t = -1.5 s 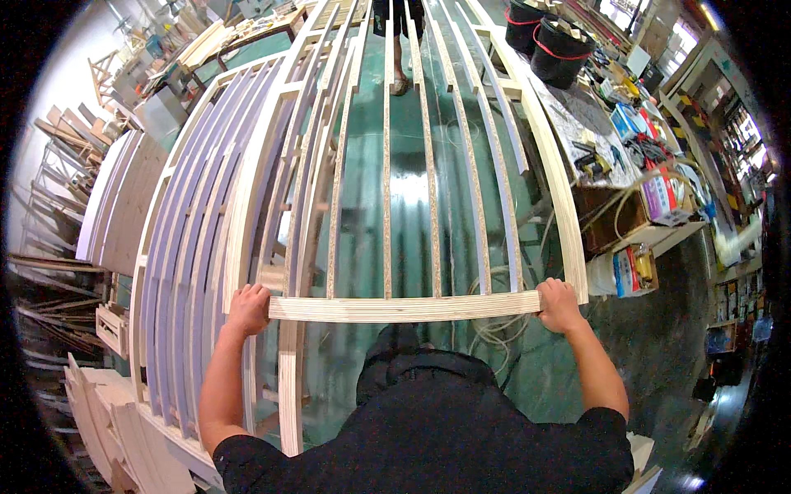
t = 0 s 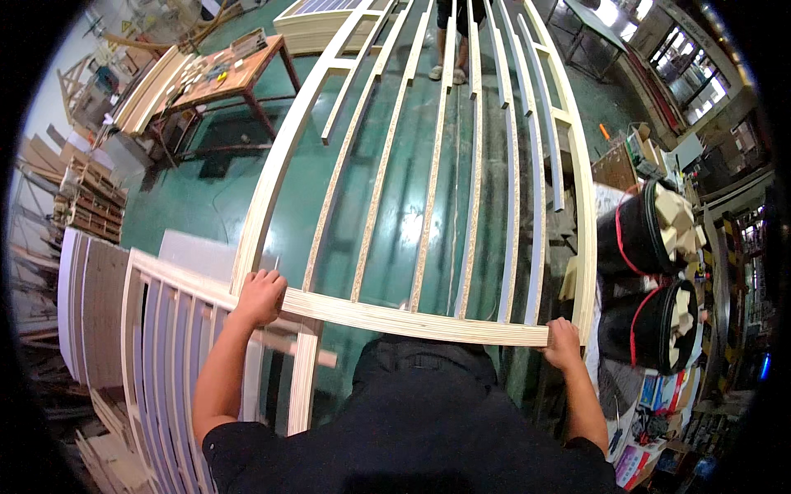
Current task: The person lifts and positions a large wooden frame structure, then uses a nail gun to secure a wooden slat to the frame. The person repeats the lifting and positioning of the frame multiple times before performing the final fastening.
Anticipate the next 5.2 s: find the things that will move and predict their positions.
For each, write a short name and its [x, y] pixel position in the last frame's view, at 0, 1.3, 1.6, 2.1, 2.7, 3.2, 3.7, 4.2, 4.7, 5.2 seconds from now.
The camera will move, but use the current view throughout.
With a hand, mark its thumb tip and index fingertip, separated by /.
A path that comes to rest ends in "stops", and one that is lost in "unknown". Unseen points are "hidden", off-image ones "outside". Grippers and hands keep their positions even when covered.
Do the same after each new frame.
large slatted wooden frame: [442, 123] outside outside outside outside outside outside stops
left hand: [277, 300]/[280, 291] [331, 57]/[335, 54] [330, 40]/[334, 37] [325, 19]/[329, 17] [316, 15]/[320, 13] [296, 17]/[299, 16] [281, 21]/[284, 20] [279, 22]/[284, 21] [279, 23]/[284, 22] [280, 19]/[278, 16]
right hand: [546, 348]/[550, 329] [488, 85]/[491, 75] [468, 60]/[472, 53] [439, 30]/[443, 24] [415, 21]/[417, 16] [385, 14]/[389, 10] [366, 16]/[369, 11] [363, 15]/[367, 12] [363, 15]/[366, 12] [370, 9]/[377, 4]

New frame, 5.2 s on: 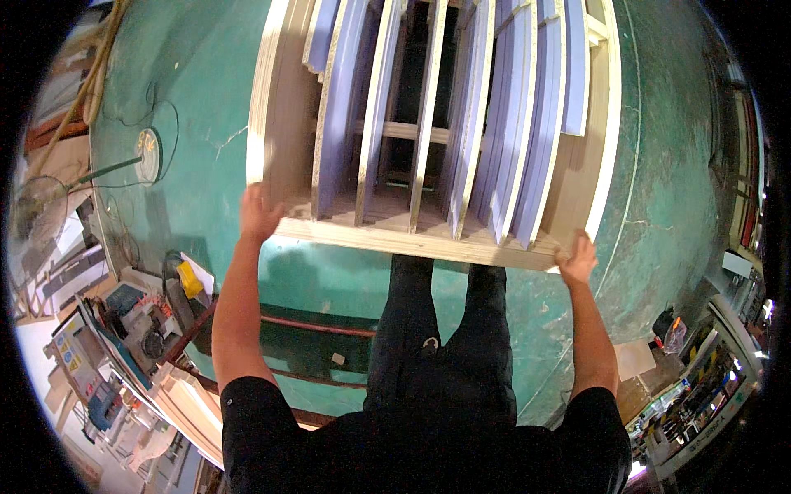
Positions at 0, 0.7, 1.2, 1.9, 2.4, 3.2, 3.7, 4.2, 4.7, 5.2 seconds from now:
large slatted wooden frame: [439, 62] [505, 86] [500, 25] outside outside outside outside stops
left hand: [279, 205]/[262, 183] [265, 190]/[245, 178] [280, 210]/[285, 216] [307, 218]/[304, 219] [303, 214]/[300, 217] [315, 208]/[301, 214] [421, 244]/[415, 244] [512, 330]/[509, 322] [548, 417]/[548, 419] [528, 449]/[528, 449]
right hand: [558, 253]/[578, 232] [568, 235]/[591, 233] [548, 249]/[543, 266] [548, 249]/[545, 264] [547, 248]/[553, 269] [536, 249]/[533, 257] outside outside [446, 425]/[442, 425] [476, 447]/[473, 445]

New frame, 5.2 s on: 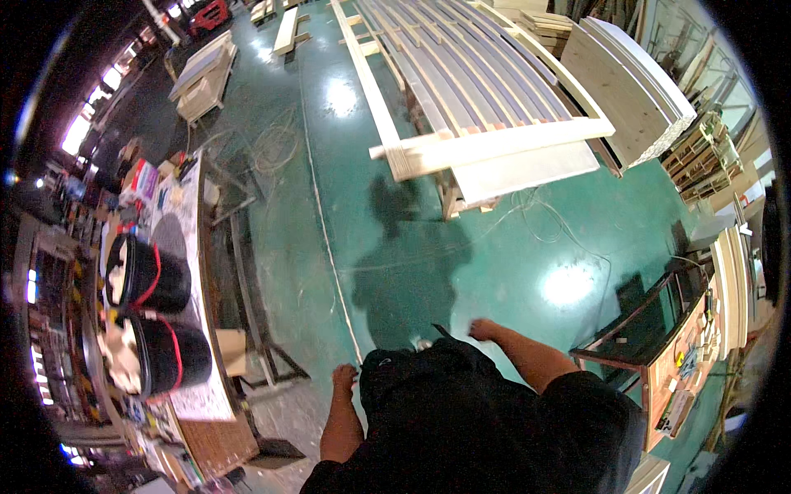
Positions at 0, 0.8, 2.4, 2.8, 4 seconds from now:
left hand: [350, 364]/[352, 366] [285, 128]/[287, 132] [259, 80]/[260, 83] [269, 33]/[269, 36] [243, 61]/[243, 62]
right hand: [469, 335]/[474, 335] [368, 121]/[381, 115] [320, 62]/[325, 65] [313, 50]/[316, 51] [281, 51]/[288, 53]

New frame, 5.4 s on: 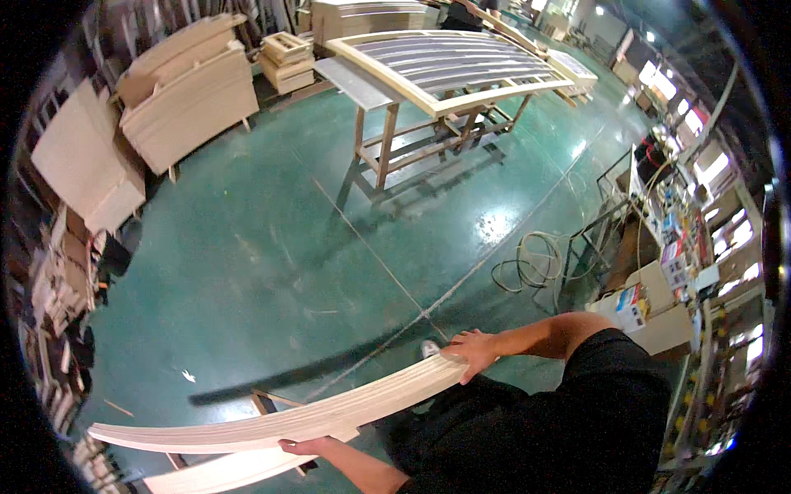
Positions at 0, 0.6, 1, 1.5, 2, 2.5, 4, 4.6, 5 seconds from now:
long plywood beam: [278, 426] [382, 190] [533, 31] [542, 72] [534, 70] [530, 75] [502, 88] [511, 92] [524, 75]
long plywood beam: [278, 438] [401, 216] [536, 43] [561, 68] [552, 63] [547, 56] [518, 109] [532, 92] [524, 45]
left hand: [279, 445]/[277, 425] [389, 258]/[312, 243] [493, 157]/[462, 121] [497, 111]/[495, 91] [507, 94]/[503, 82] [514, 92]/[510, 83] [486, 96]/[475, 88] [480, 101]/[472, 95] [492, 80]/[479, 69]
right hand: [465, 384]/[441, 352] [477, 297]/[437, 248] [580, 45]/[537, 19] [547, 84]/[525, 78] [536, 83]/[519, 80] [536, 92]/[521, 90] [547, 76]/[539, 77] [550, 71]/[540, 69] [526, 52]/[517, 52]

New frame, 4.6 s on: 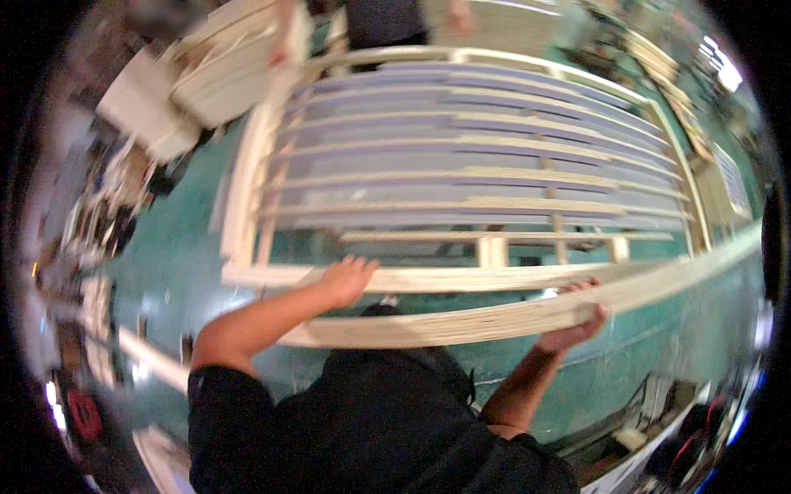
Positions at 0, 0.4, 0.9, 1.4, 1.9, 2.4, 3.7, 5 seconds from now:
long plywood beam: [494, 279] [540, 267] [540, 267] [540, 267] [540, 267] [540, 267] [576, 268] [333, 278]
long plywood beam: [519, 319] [538, 225] [493, 104] [452, 80] [486, 61] [466, 20] stops
yellow and black nail gun: outside outside outside outside outside outside [526, 483] [278, 415]
left hand: [363, 286]/[371, 261] [347, 287]/[342, 244] [378, 149]/[372, 118] [388, 93]/[390, 73] [388, 71]/[388, 57] [425, 233]/[435, 215] [464, 269]/[476, 240] [294, 274]/[314, 253]
right hand: [602, 308]/[594, 277] [585, 216]/[574, 194] [544, 93]/[540, 98] [527, 76]/[525, 81] [506, 123]/[501, 124] [541, 307]/[541, 305] [509, 483]/[506, 484] [283, 418]/[289, 425]

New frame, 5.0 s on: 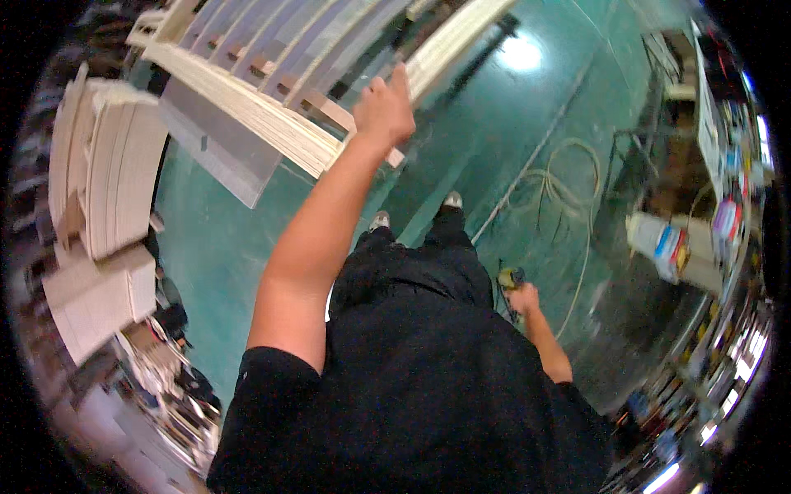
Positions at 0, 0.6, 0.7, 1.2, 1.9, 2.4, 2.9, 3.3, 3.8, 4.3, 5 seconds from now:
long plywood beam: [476, 19] [419, 71] [423, 76] [415, 68] [440, 59] [403, 84] stops
yellow and black nail gun: [512, 283] [483, 301] [485, 306] [484, 309] [477, 291] [401, 288] [374, 292] [369, 295] [370, 298] [365, 297] [343, 281]
left hand: [400, 110]/[396, 67] [393, 103]/[381, 57] [392, 101]/[381, 53] [382, 100]/[373, 51] [401, 106]/[385, 55] [321, 173]/[351, 141] [333, 174]/[350, 144] [335, 165]/[356, 131] [335, 163]/[375, 150] [334, 154]/[374, 157] [355, 175]/[387, 169]
right hand: [506, 290]/[514, 290] [474, 304]/[481, 303] [475, 308]/[482, 307] [472, 311]/[479, 307] [470, 296]/[479, 295] [403, 297]/[413, 299] [374, 301]/[385, 304] [371, 297]/[384, 300] [372, 297]/[385, 299] [365, 294]/[378, 293] [350, 286]/[362, 290]

